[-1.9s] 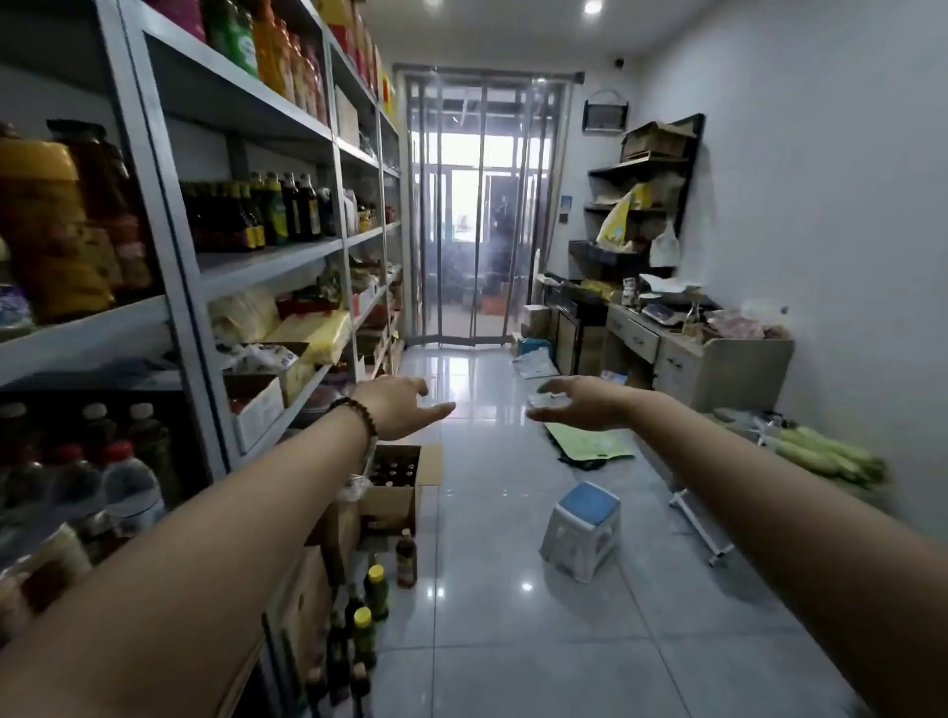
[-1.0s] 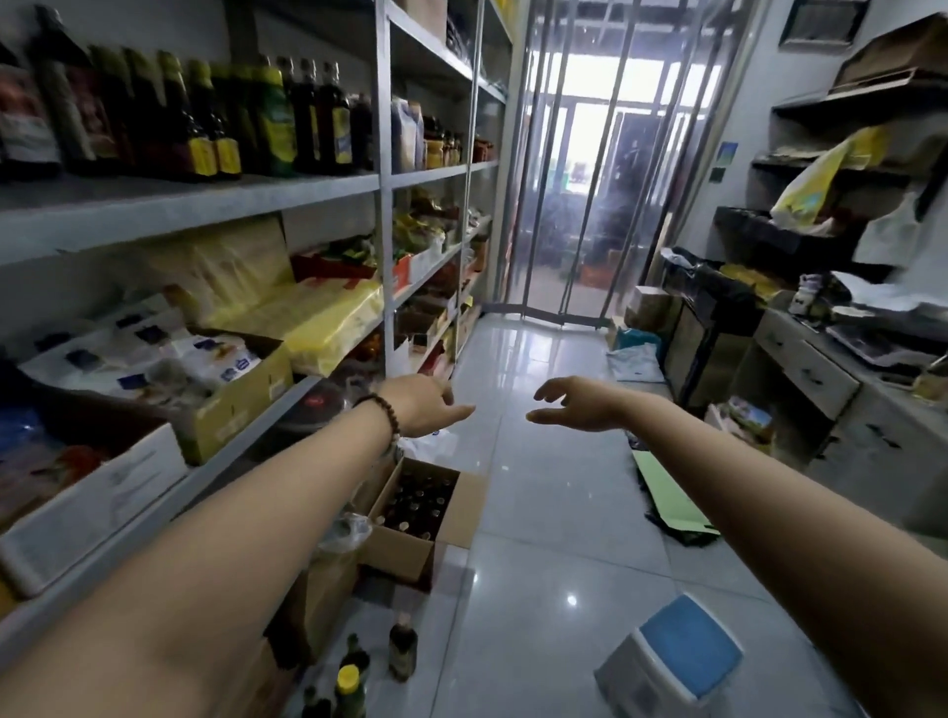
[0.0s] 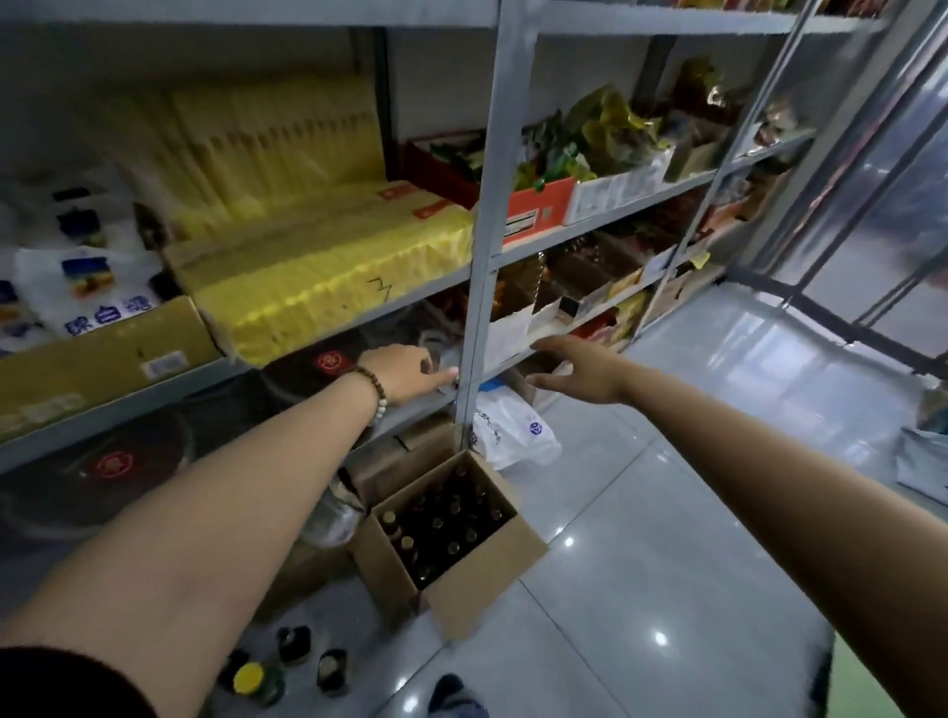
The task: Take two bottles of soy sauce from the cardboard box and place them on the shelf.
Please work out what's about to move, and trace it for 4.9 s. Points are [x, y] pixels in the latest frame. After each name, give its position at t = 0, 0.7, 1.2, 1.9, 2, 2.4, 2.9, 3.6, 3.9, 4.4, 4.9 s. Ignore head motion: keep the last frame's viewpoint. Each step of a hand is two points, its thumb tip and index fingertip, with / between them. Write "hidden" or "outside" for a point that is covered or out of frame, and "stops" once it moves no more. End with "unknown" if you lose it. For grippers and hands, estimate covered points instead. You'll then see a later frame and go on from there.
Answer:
soy sauce bottle with red and white label: hidden [450, 470] [450, 470] [444, 495] [446, 496] [447, 495] [454, 452] [543, 119] outside outside outside
soy sauce bottle with red and white label: hidden [472, 453] [472, 453] [464, 483] [465, 485] [468, 483] [484, 436] [599, 114] outside outside outside
left hand: [460, 367]/[424, 378] [450, 393]/[425, 398] [450, 468]/[428, 465] [448, 489]/[438, 484] [449, 489]/[438, 485] [447, 487]/[440, 486] [446, 429]/[436, 431] outside/[438, 40] outside unknown
right hand: [527, 379]/[529, 347] [504, 405]/[494, 398] [475, 462]/[465, 449] [459, 482]/[449, 473] [459, 483]/[451, 473] [462, 478]/[453, 471] [473, 419]/[464, 410] [551, 25]/[517, 10] outside unknown

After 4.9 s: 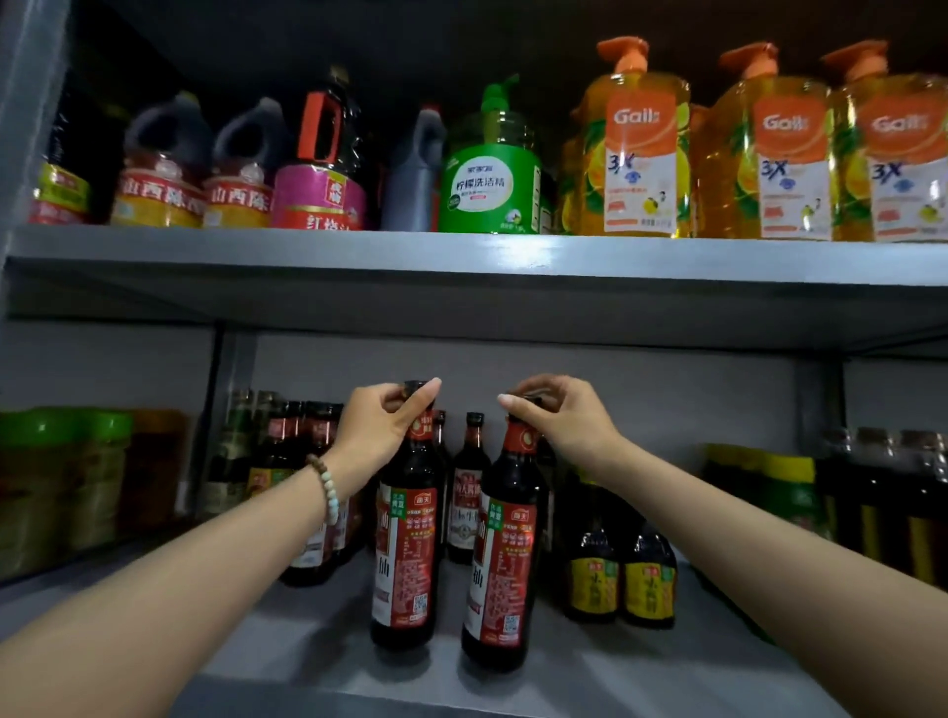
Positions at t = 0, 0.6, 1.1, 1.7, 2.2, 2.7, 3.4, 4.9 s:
soy sauce bottle with red and white label: [407, 530] [407, 554] [408, 555] [407, 550] [407, 539] [415, 510] [424, 501] [420, 500]
soy sauce bottle with red and white label: [505, 545] [492, 561] [493, 563] [494, 558] [489, 549] [465, 517] [465, 505] [462, 503]
left hand: [440, 381]/[436, 403] [435, 410]/[429, 414] [442, 416]/[435, 421] [441, 589]/[419, 532] [425, 587]/[417, 523] [431, 548]/[427, 507] [437, 535]/[428, 493] [422, 528]/[416, 513]
right hand: [499, 395]/[507, 396] [478, 414]/[486, 412] [480, 415]/[490, 411] [469, 554]/[508, 510] [472, 574]/[491, 519] [454, 543]/[469, 507] [460, 528]/[467, 502] [505, 529]/[523, 506]

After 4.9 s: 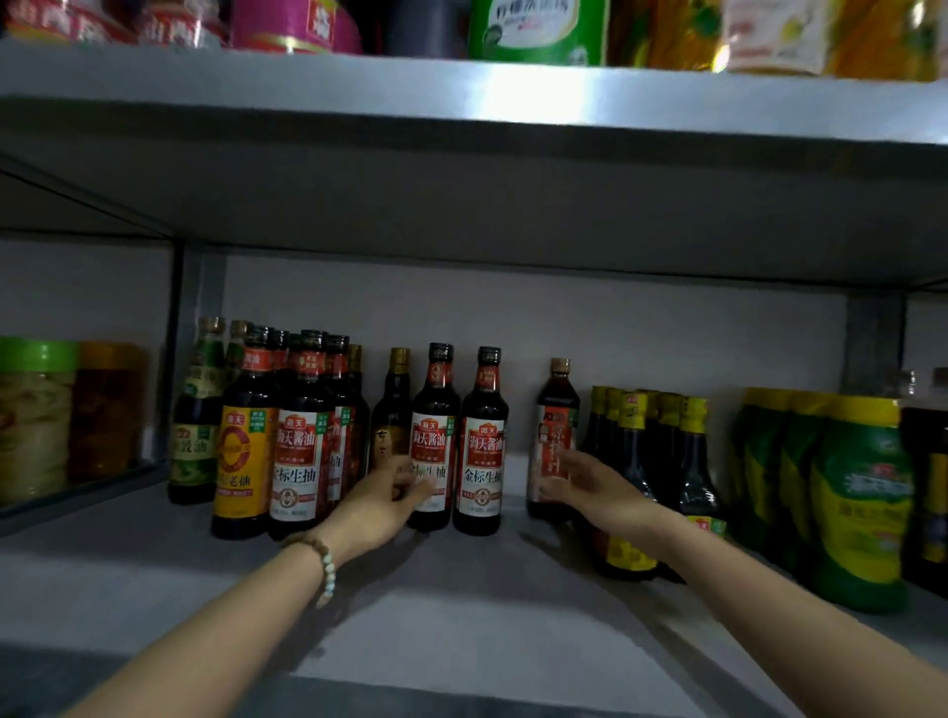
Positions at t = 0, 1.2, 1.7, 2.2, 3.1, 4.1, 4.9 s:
left hand: [437, 476]/[426, 459] outside unknown
right hand: [535, 478]/[550, 453] outside unknown

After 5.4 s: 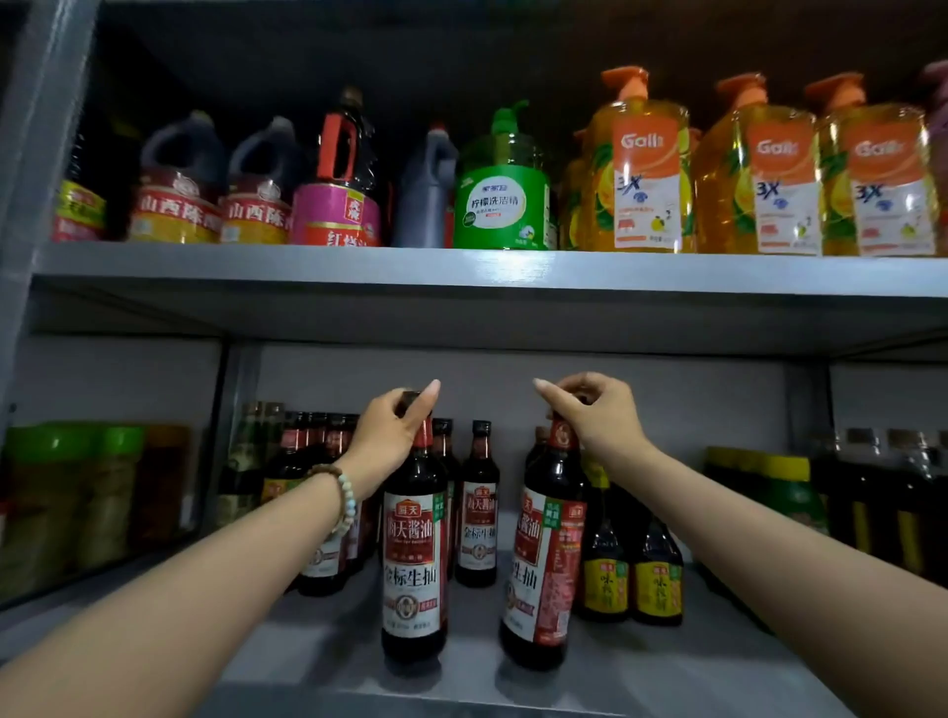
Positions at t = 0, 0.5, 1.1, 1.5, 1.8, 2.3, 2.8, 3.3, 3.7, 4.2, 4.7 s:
soy sauce bottle with red and white label: [416, 540] [410, 550] [413, 551] [415, 547] [415, 546] [420, 535] [427, 519] [430, 516] stops
soy sauce bottle with red and white label: [545, 548] [512, 559] [510, 560] [511, 556] [509, 552] [486, 535] [479, 522] [477, 518] stops
left hand: [437, 381]/[422, 419] [435, 406]/[429, 418] [443, 428]/[430, 429] [430, 607]/[427, 547] [431, 591]/[417, 539] [434, 573]/[418, 526] [441, 551]/[428, 512] [443, 550]/[430, 509] [442, 550]/[432, 507] [440, 547]/[416, 511] [469, 571]/[439, 528]
right hand: [535, 381]/[549, 395] [495, 413]/[509, 426] [478, 439]/[500, 419] [487, 576]/[521, 527] [479, 591]/[512, 538] [476, 565]/[496, 528] [467, 548]/[482, 520] [467, 548]/[483, 519] [466, 548]/[487, 518] [463, 549]/[488, 517] [575, 568]/[583, 531]

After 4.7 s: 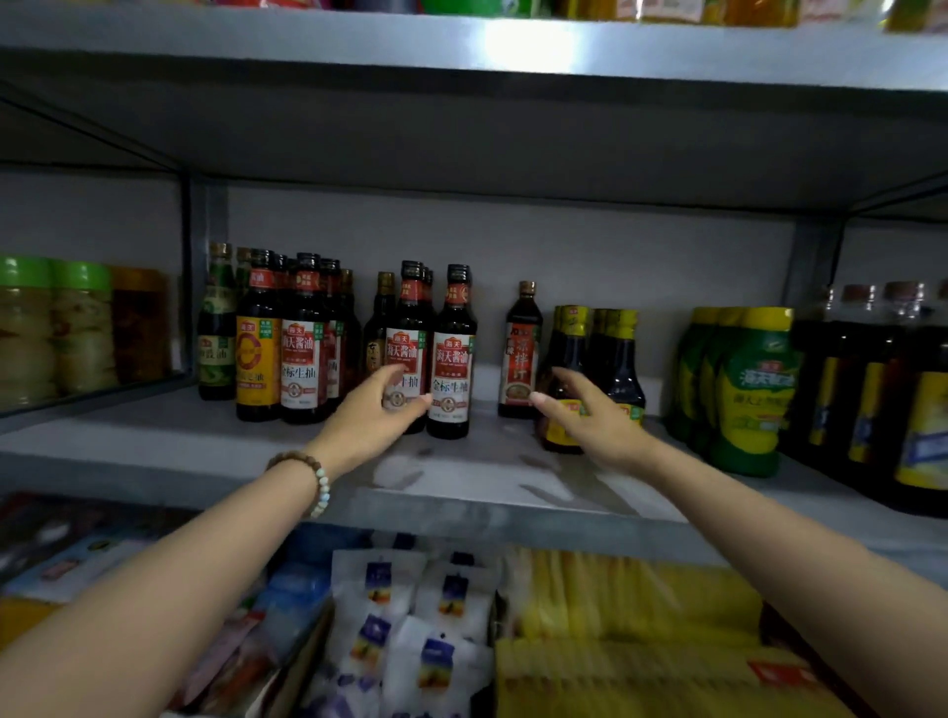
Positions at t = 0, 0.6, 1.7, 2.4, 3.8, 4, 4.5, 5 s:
soy sauce bottle with yellow label: hidden hidden outside outside outside outside outside [333, 421]
soy sauce bottle with red and white label: hidden hidden outside outside outside outside outside [551, 395]
left hand: [430, 394]/[406, 361] outside/[786, 687] outside outside outside outside outside/[771, 414] [389, 152]/[349, 223]
right hand: [531, 393]/[547, 366] outside/[901, 662] outside outside outside outside outside [553, 153]/[555, 164]

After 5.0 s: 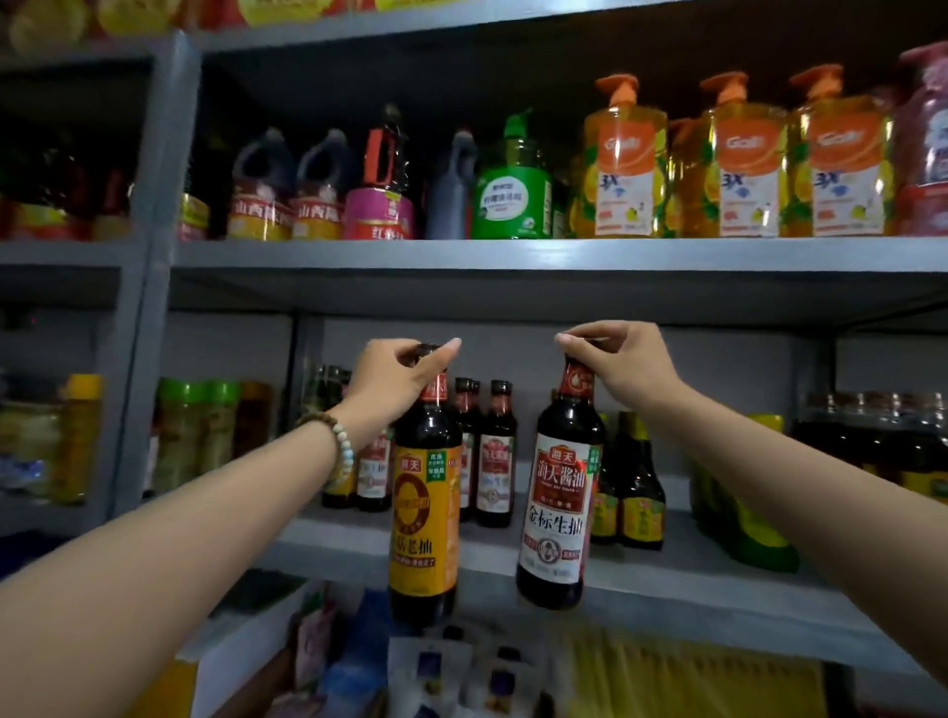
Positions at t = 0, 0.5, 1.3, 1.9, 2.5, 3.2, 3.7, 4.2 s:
soy sauce bottle with yellow label: [425, 503] [335, 449] [328, 457] [330, 457] [304, 452] stops
soy sauce bottle with red and white label: [561, 489] [413, 446] [379, 459] [375, 458] [355, 457] [334, 450] stops
left hand: [459, 342]/[430, 373] [383, 349]/[362, 378] [377, 368]/[365, 380] [363, 476]/[350, 437] [332, 487]/[325, 455] stops
right hand: [556, 335]/[559, 339] [435, 343]/[446, 346] [400, 372]/[407, 371] [378, 468]/[421, 433] [360, 485]/[396, 456] [347, 474]/[382, 454] stops

